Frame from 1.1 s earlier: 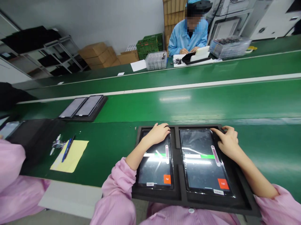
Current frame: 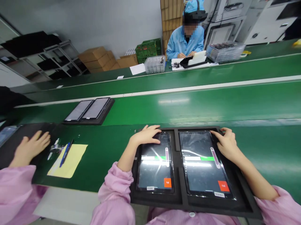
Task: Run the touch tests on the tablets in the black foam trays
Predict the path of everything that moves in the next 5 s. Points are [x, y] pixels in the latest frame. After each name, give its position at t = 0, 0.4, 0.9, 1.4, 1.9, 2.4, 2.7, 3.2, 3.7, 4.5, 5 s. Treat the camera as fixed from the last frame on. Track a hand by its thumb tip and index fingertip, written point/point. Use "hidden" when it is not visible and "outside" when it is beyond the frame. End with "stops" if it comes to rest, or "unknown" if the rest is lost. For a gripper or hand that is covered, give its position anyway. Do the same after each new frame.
recessed black foam tray with two tablets: [183, 169] [183, 163] [178, 163] [176, 166] [173, 166] [180, 156] [182, 161] [185, 155] [181, 166] [187, 108] [224, 102]
flat black foam tray with two tablets: [89, 111] [89, 111] [89, 111] [89, 111] [89, 111] [89, 111] [89, 111] [89, 111] [89, 111] [89, 111] [116, 107]
left hand: [159, 144]/[162, 134] [152, 153]/[157, 134] [156, 153]/[160, 136] [156, 153]/[160, 135] [167, 147]/[167, 134] [171, 141]/[172, 138] [164, 138]/[171, 138] [163, 140]/[170, 142] [174, 169]/[181, 155] [175, 134]/[179, 121] [135, 117]/[140, 115]
right hand: [220, 143]/[210, 132] [194, 142]/[193, 138] [183, 146]/[184, 134] [190, 149]/[187, 137] [142, 213]/[142, 185] [203, 202]/[198, 188] [232, 161]/[224, 155] [219, 149]/[210, 140] [220, 147]/[211, 140] [224, 133]/[224, 126] [217, 134]/[216, 129]

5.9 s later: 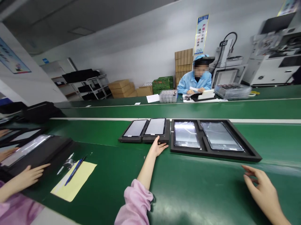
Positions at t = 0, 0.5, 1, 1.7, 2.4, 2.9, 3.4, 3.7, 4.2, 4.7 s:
flat black foam tray with two tablets: [145, 131] [166, 160] [197, 205] [213, 224] [201, 219] [202, 219] [206, 219] [204, 220] [200, 218] [201, 219]
right hand: [246, 175]/[243, 168] [228, 179]/[224, 174] [242, 212]/[236, 196] unknown

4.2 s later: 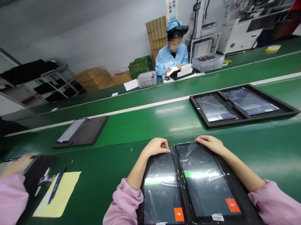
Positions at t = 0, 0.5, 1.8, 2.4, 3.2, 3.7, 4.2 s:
left hand: [170, 153]/[166, 150] [168, 154]/[168, 149] [174, 144]/[178, 142] [166, 151]/[171, 143] [166, 153]/[167, 142] [171, 176]/[172, 148] [169, 179]/[173, 151]
right hand: [196, 141]/[195, 144] [197, 142]/[195, 143] [203, 127]/[196, 140] [196, 146]/[197, 142] [220, 152]/[218, 142] [224, 166]/[221, 153] [215, 169]/[216, 151]

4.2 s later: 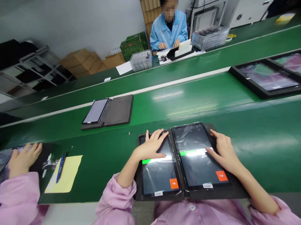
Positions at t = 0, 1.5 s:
left hand: [165, 157]/[169, 133] [169, 141]/[173, 142]
right hand: [207, 146]/[210, 131] [214, 141]/[211, 136]

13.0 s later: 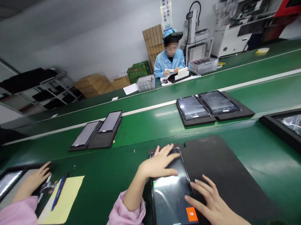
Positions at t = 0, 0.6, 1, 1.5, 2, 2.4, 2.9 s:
left hand: [179, 174]/[179, 157] [166, 151]/[167, 148] [167, 140]/[166, 143] [166, 141]/[164, 143] [168, 153]/[165, 144] [159, 145]/[160, 144] [152, 146]/[150, 152]
right hand: [193, 219]/[185, 198] [186, 210]/[175, 184] [185, 211]/[175, 181] [183, 212]/[175, 180] [183, 212]/[176, 178] [183, 165]/[178, 158] [181, 161]/[174, 156]

